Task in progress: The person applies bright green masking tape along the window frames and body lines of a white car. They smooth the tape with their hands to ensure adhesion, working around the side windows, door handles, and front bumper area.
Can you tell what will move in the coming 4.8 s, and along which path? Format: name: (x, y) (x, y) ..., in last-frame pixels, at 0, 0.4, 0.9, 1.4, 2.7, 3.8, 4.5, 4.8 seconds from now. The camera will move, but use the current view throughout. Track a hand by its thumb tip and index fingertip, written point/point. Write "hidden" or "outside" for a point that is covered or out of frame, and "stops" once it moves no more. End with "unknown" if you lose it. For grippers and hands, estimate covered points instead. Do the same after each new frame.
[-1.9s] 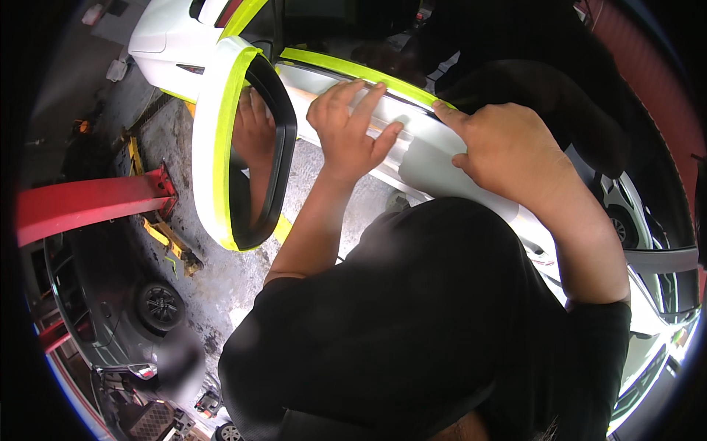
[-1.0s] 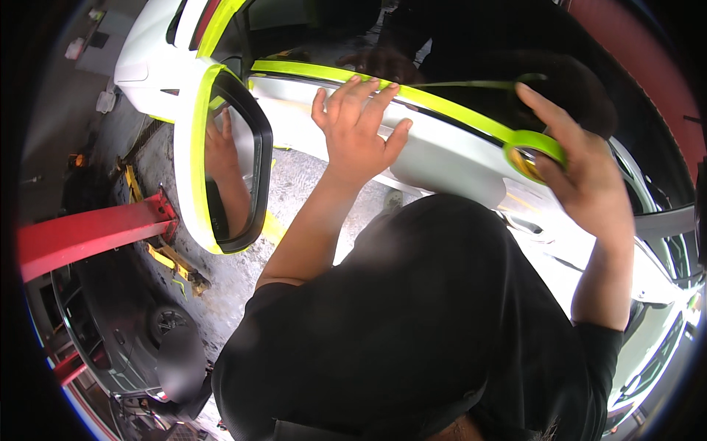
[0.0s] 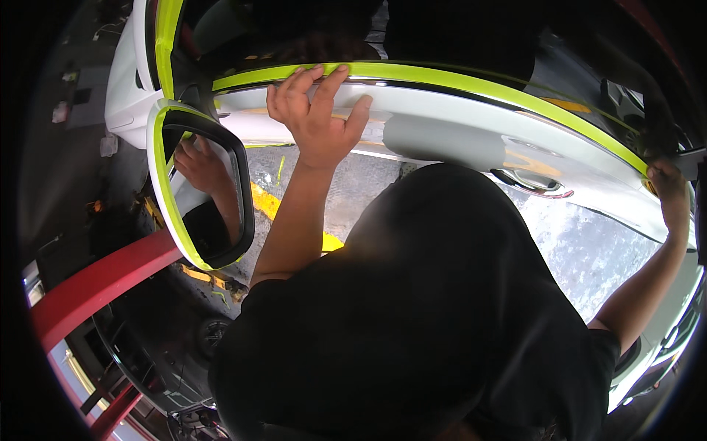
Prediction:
left hand: (368, 98)/(343, 71) (363, 96)/(340, 71) (354, 94)/(330, 66) (352, 93)/(329, 65) (461, 123)/(467, 87) (454, 117)/(456, 82) (453, 117)/(456, 87) (448, 114)/(450, 86)
right hand: (652, 170)/(650, 171) (643, 158)/(648, 160) (639, 156)/(642, 159) (640, 157)/(640, 162) (644, 160)/(648, 161) (660, 174)/(663, 176) (643, 162)/(647, 164) (640, 156)/(644, 160)

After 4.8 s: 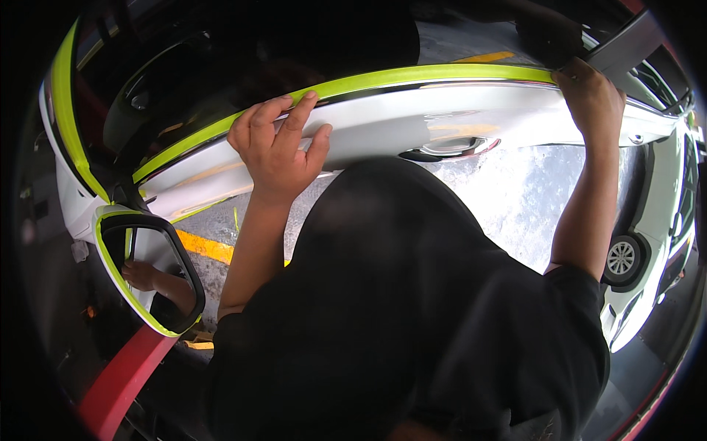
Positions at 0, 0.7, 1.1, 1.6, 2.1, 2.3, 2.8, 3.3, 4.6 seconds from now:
green masking tape roll: hidden hidden hidden hidden (586, 96) (582, 95) (571, 93) (583, 102) hidden
left hand: (324, 126)/(313, 100) (325, 126)/(310, 98) (363, 130)/(354, 90) (508, 131)/(518, 101) (504, 121)/(499, 112) (507, 119)/(499, 114) (519, 123)/(511, 117) (532, 125)/(528, 113) (537, 113)/(542, 98)
right hand: (559, 72)/(565, 74) (557, 74)/(564, 79) (556, 73)/(563, 77) (546, 74)/(554, 71) (583, 84)/(578, 75) (585, 86)/(573, 73) (578, 82)/(560, 68) (585, 89)/(572, 76) (565, 77)/(568, 75)

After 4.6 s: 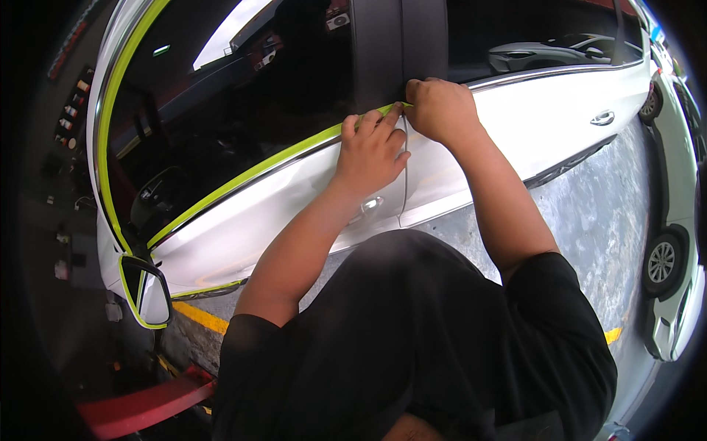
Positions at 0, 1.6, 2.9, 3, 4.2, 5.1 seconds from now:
green masking tape roll: hidden hidden (557, 146) (558, 141) (580, 103) (568, 105)
left hand: (403, 156)/(396, 139) (371, 157)/(353, 136) (548, 153)/(545, 143) (548, 150)/(545, 142) (411, 142)/(403, 143) (385, 145)/(376, 149)
right hand: (409, 106)/(418, 101) (517, 227)/(521, 230) (550, 173)/(557, 126) (551, 170)/(558, 123) (579, 116)/(564, 99) (567, 120)/(550, 97)

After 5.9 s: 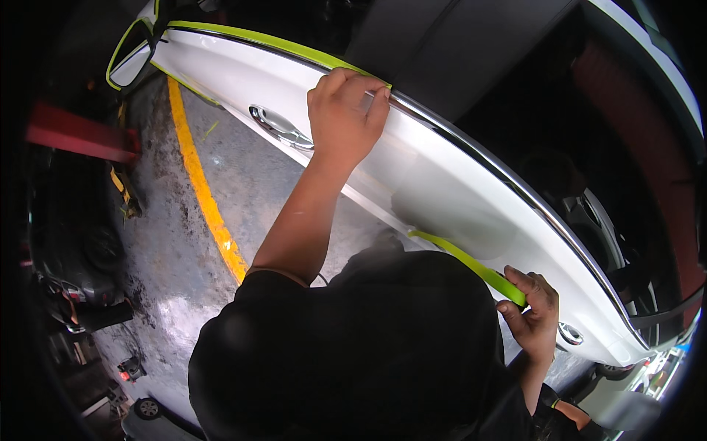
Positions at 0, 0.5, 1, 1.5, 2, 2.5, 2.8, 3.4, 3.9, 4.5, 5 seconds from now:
green masking tape roll: (519, 297) (513, 293) (515, 292) (479, 293) (352, 217) (347, 169) (341, 173) (389, 307) (428, 300) (399, 283) (390, 287)
white front car door: (274, 68) (274, 68) (274, 68) (281, 63) (262, 76) (272, 73) (269, 73) (271, 60) (264, 63) (245, 69) (256, 61)
left hand: (384, 94)/(377, 87) (371, 86)/(372, 79) (321, 99)/(317, 92) (299, 137)/(295, 123) (281, 162)/(282, 146) (279, 163)/(284, 147) (278, 164)/(282, 147) (298, 176)/(277, 139) (290, 145)/(287, 123) (294, 151)/(289, 141) (306, 151)/(298, 124)
right hand: (492, 306)/(507, 270) (491, 300)/(504, 268) (492, 301)/(505, 267) (458, 308)/(455, 277) (344, 225)/(342, 169) (335, 157)/(392, 115) (338, 150)/(383, 118) (394, 302)/(410, 271) (432, 300)/(441, 261) (404, 280)/(410, 242) (396, 290)/(407, 249)

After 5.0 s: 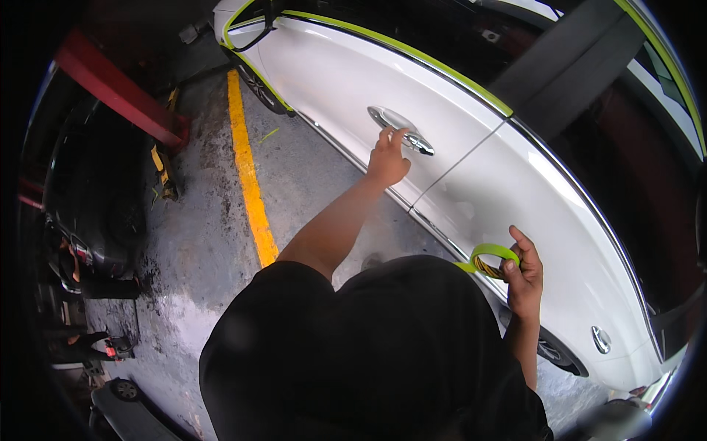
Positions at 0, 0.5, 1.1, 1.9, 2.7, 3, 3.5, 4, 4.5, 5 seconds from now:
green masking tape roll: (495, 261) (558, 262) (587, 287) (616, 258) (621, 235) stops
white front car door: (392, 68) (419, 74) stops
left hand: (406, 158)/(403, 133) (484, 241)/(488, 251) (493, 238)/(489, 240) (480, 125)/(476, 126) (507, 119)/(496, 118) (507, 120)/(497, 120) (507, 119)/(496, 117) (505, 118)/(495, 116) (504, 119)/(496, 112) (500, 134)/(508, 117)
right hand: (504, 260)/(508, 231) (593, 271)/(586, 227) (613, 299)/(611, 260) (607, 255)/(616, 240) (617, 227)/(623, 226) (617, 227)/(622, 229) (614, 230)/(620, 229) stops

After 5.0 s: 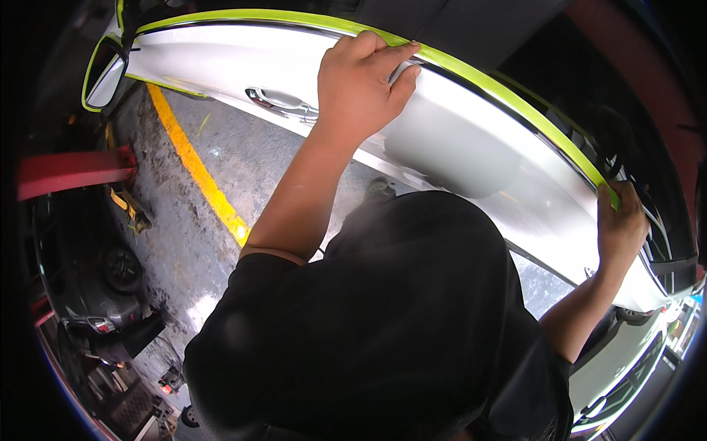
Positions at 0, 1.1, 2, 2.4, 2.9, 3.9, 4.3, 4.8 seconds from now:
green masking tape roll: (613, 196) (586, 199) (639, 248) (635, 245) (634, 236) (628, 232) stops
left hand: (409, 72)/(414, 45) (411, 89)/(400, 37) (395, 80)/(397, 40) (407, 90)/(404, 48) (407, 90)/(406, 47) (397, 84)/(397, 42) stops
right hand: (607, 187)/(615, 188) (596, 209)/(602, 204) (631, 214)/(662, 254) (629, 195)/(656, 236) (618, 183)/(653, 226) (607, 186)/(620, 209) (603, 183)/(620, 214) (604, 184)/(624, 208)

